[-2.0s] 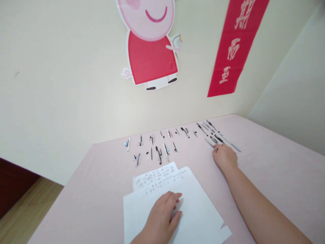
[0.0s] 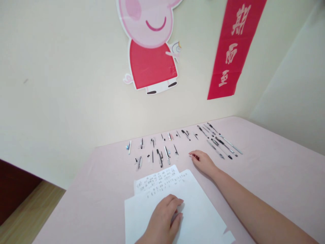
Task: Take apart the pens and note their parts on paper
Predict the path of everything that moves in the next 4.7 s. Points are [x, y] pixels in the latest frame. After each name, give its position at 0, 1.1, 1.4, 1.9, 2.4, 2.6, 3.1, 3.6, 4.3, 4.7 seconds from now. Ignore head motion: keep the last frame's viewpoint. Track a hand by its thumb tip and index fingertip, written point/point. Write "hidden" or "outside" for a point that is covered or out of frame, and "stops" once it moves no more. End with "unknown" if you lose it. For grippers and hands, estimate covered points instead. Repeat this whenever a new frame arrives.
left hand: [178, 216]/[184, 205] [177, 216]/[183, 204] [177, 216]/[183, 205] [178, 216]/[184, 206] [176, 214]/[183, 207] [176, 212]/[182, 206] [175, 208]/[181, 205] stops
right hand: [193, 156]/[189, 155] [193, 135]/[191, 134] [196, 138]/[195, 139] [204, 149]/[202, 151] [197, 160]/[193, 157] [195, 160]/[190, 156] [193, 160]/[188, 156] [200, 159]/[193, 154] [199, 160]/[198, 160] [192, 164]/[194, 163]

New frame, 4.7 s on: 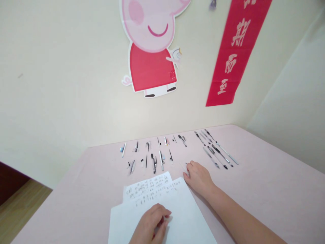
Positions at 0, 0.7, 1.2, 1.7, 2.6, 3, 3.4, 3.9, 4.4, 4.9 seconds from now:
clear pen barrel: [187, 171] [162, 186] [155, 199] [155, 204] [154, 201] [148, 195] [148, 195] [149, 194] [149, 194] [141, 194]
black ink refill: hidden [188, 173] [188, 173] [188, 173] [186, 167] [173, 183] [170, 190] [165, 193] [161, 196] [139, 197]
left hand: [164, 221]/[171, 218] [159, 207]/[161, 197] [153, 197]/[157, 197] [154, 196]/[157, 201] [154, 195]/[156, 199] [149, 196]/[148, 193] [149, 196]/[149, 192] [150, 197]/[149, 192] [148, 196]/[149, 192] [147, 195]/[147, 190]
right hand: [186, 172]/[188, 172] [171, 195]/[170, 196] [166, 207]/[166, 204] [193, 169]/[193, 170] [193, 169]/[193, 172] [177, 179]/[179, 182] [172, 183]/[174, 183] [167, 190]/[165, 190] [166, 196]/[161, 184] [171, 184]/[169, 181]

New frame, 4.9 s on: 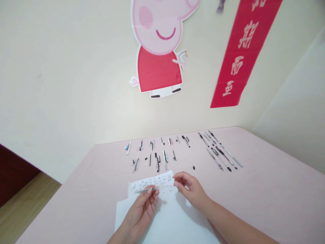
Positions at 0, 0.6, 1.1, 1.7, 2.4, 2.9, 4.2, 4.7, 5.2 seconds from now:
clear pen barrel: [146, 190] [146, 191] [146, 190] [146, 188] [151, 176] [152, 178] stops
black pen end cap: [194, 168] [194, 168] [195, 168] [170, 179] [170, 170] [171, 172] [169, 174] [169, 175] [169, 176]
left hand: [152, 192]/[152, 187] [153, 192]/[153, 188] [153, 190]/[153, 187] [153, 188]/[153, 184] [157, 176]/[157, 173] [159, 177]/[158, 174] stops
right hand: [176, 182]/[174, 179] [200, 164]/[197, 164] [196, 170]/[194, 169] [169, 176]/[168, 179] [170, 171]/[169, 171] [171, 173]/[172, 172] [169, 175]/[171, 174] [169, 175]/[171, 176] [170, 174]/[173, 180]

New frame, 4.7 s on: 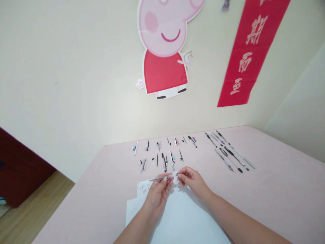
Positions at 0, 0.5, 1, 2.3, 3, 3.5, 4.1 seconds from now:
right hand: [178, 175]/[179, 176] [178, 174]/[181, 180] [179, 174]/[185, 184] [178, 176]/[181, 183] [179, 174]/[181, 184] [179, 177]/[178, 178] [178, 176]/[179, 179]

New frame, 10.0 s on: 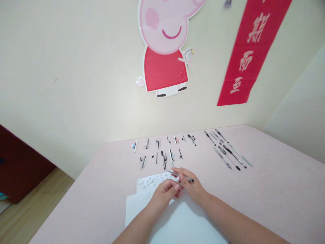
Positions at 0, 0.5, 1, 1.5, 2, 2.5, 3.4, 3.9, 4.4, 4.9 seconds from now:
clear pen barrel: [179, 176] [189, 172] [190, 171] [185, 173] [184, 181] stops
black pen end cap: [192, 181] [200, 177] [201, 169] [194, 165] [192, 174] stops
left hand: [180, 185]/[181, 190] [164, 194]/[169, 189] [158, 190]/[162, 186] [163, 195]/[167, 190] [166, 205]/[173, 198] stops
right hand: [179, 176]/[171, 171] [181, 169]/[181, 171] [178, 172]/[179, 175] [175, 180]/[175, 182] [177, 187]/[176, 189] stops

